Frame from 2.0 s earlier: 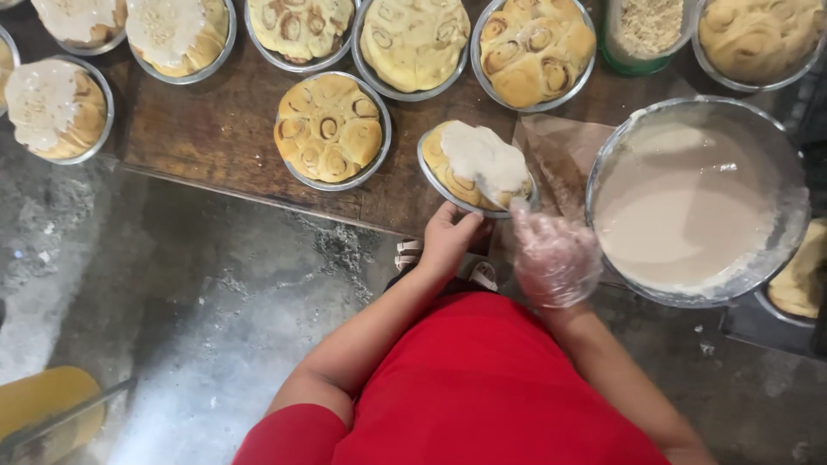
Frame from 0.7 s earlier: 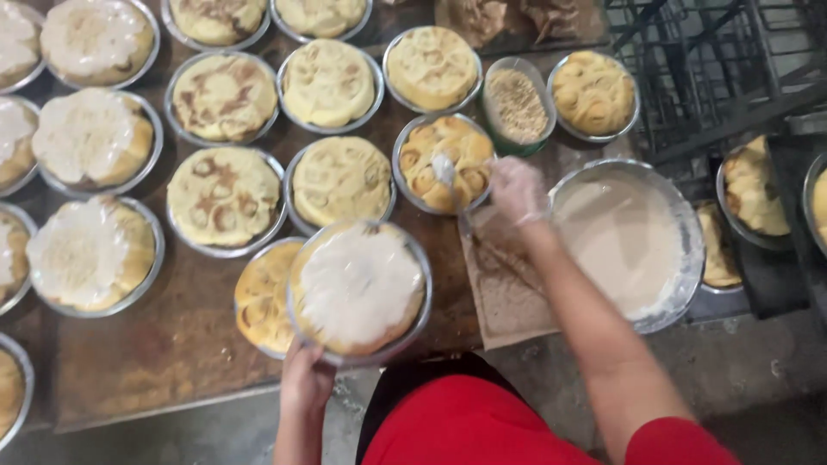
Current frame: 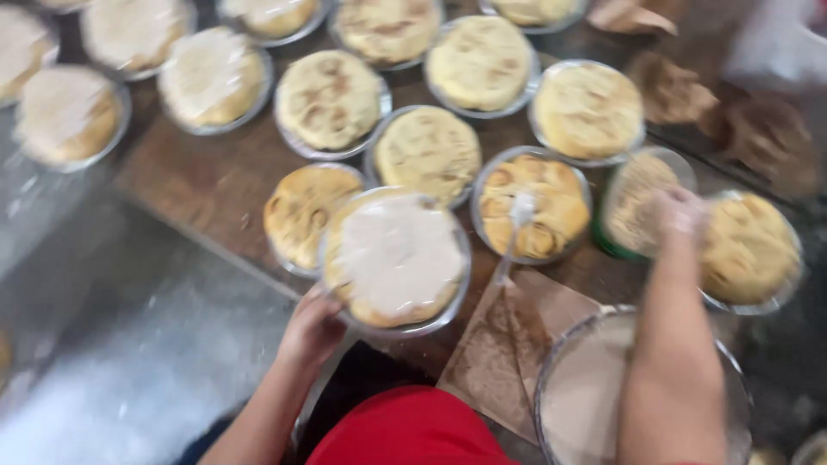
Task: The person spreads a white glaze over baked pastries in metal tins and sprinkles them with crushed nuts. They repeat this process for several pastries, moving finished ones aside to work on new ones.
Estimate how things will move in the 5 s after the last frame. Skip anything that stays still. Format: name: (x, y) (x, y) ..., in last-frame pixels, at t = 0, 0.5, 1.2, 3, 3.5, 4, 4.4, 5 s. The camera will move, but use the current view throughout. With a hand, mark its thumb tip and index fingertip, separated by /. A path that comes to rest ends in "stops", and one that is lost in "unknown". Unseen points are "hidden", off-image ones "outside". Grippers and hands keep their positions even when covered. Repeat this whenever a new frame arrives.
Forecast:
round pastry in metal tin: (394, 261) (391, 245) (214, 242) (157, 200) (126, 181) stops
round pastry in metal tin: (317, 220) (317, 220) (317, 220) (317, 220) (317, 220) (278, 219) (304, 262) (441, 341)
metal spoon: (516, 230) (516, 230) (516, 230) (516, 230) (516, 230) (512, 187) (600, 263) (537, 369)
left hand: (335, 304)/(350, 273) (339, 279)/(347, 262) (203, 280)/(211, 260) (173, 256)/(167, 253) (207, 261)/(212, 250) (257, 251)/(265, 246) (263, 253)/(270, 249) (384, 296)/(387, 288)
right hand: (658, 193)/(663, 189) (506, 169)/(504, 153) (170, 243)/(166, 237) (446, 170)/(451, 157) (620, 162)/(636, 166) (471, 210)/(503, 184) (573, 298)/(588, 285) (540, 415)/(542, 395)

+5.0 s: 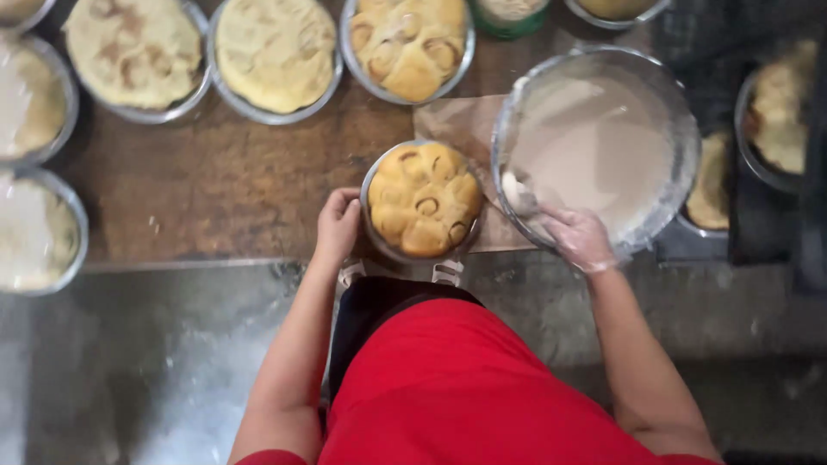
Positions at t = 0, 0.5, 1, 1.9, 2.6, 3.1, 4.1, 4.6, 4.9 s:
round pastry in metal tin: (423, 200) (431, 189) (435, 193) (437, 202) (443, 181) (446, 175) (436, 176) (442, 184) (432, 176)
metal spoon: (530, 203) (446, 194) (455, 183) (457, 231) (470, 178) (466, 191) (470, 182) (513, 214) (565, 215)
left hand: (356, 203)/(355, 195) (388, 231)/(386, 221) (373, 212)/(376, 204) (386, 180)/(385, 173) (413, 233)/(413, 219) (413, 208)/(414, 197) (414, 220)/(413, 201) (409, 212)/(409, 200) (402, 224)/(404, 214)
right hand: (545, 224)/(540, 209) (460, 202)/(448, 191) (469, 211)/(458, 190) (486, 258)/(468, 241) (498, 214)/(481, 200) (474, 226)/(469, 214) (489, 218)/(479, 203) (531, 252)/(511, 228) (595, 238)/(583, 225)

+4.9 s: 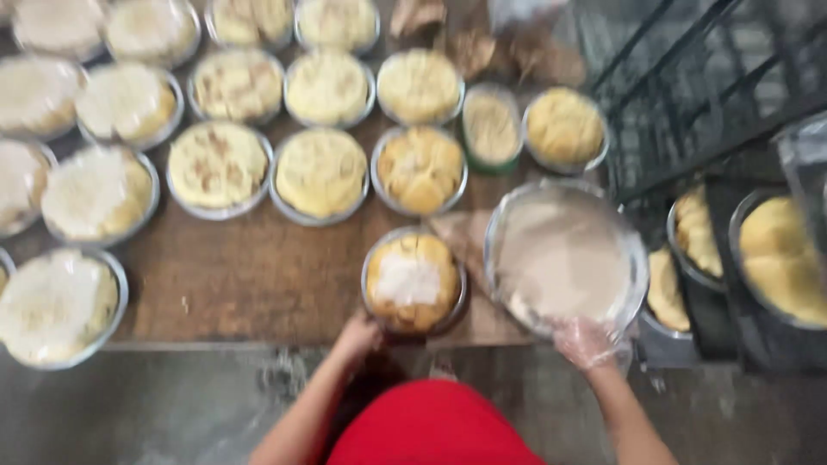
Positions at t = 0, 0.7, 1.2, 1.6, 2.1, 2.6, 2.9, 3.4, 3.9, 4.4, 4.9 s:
round pastry in metal tin: (413, 280) (415, 255) (411, 247) (417, 273) (407, 257) (413, 261) (411, 259) (413, 275) (416, 271) (424, 268) (422, 274)
metal spoon: (536, 318) (433, 252) (415, 258) (495, 277) (501, 261) (430, 263) (423, 282) (526, 275) (503, 274) (454, 264) (436, 273)
left hand: (385, 319)/(386, 309) (412, 291)/(409, 280) (411, 283)/(408, 272) (383, 291)/(385, 281) (391, 294)/(390, 290) (408, 299)/(406, 287) (404, 300)/(403, 283) (370, 292)/(370, 283) (394, 305)/(395, 292) (417, 299)/(415, 281) (416, 303)/(414, 290)
right hand: (560, 331)/(548, 320) (449, 272)/(445, 261) (431, 283)/(420, 268) (511, 299)/(507, 281) (522, 285)/(513, 272) (446, 278)/(441, 266) (444, 301)/(429, 285) (540, 297)/(538, 278) (522, 293)/(515, 277) (469, 277)/(464, 261) (457, 290)/(451, 278)

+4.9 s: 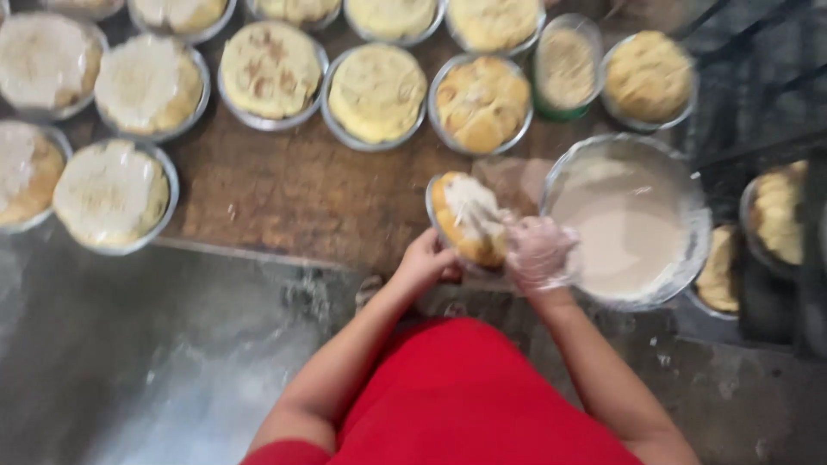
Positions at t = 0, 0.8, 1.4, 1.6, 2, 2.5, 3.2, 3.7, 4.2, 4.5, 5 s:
round pastry in metal tin: (469, 222) (473, 215) (452, 212) (450, 226) (468, 212) (453, 212) (458, 224) (450, 221) (466, 229) (466, 236) (452, 218)
metal spoon: (491, 220) (495, 221) (584, 254) (561, 258) (491, 225) (467, 224) (482, 249) (551, 227) (495, 233) (486, 253) (544, 242)
left hand: (460, 249)/(458, 237) (453, 235)/(457, 227) (420, 242)/(415, 236) (428, 256)/(426, 251) (457, 243)/(454, 234) (445, 244)/(442, 235) (416, 237)/(417, 229) (419, 254)/(413, 251) (445, 245)/(441, 240) (450, 252)/(450, 253) (412, 232)/(410, 224)
right hand: (510, 240)/(505, 226) (512, 238)/(507, 230) (585, 261)/(576, 249) (573, 271)/(560, 257) (507, 252)/(497, 234) (484, 242)/(468, 231) (508, 267)/(494, 255) (560, 250)/(553, 235) (507, 247)/(506, 241) (504, 275)/(495, 264) (545, 243)/(542, 240)

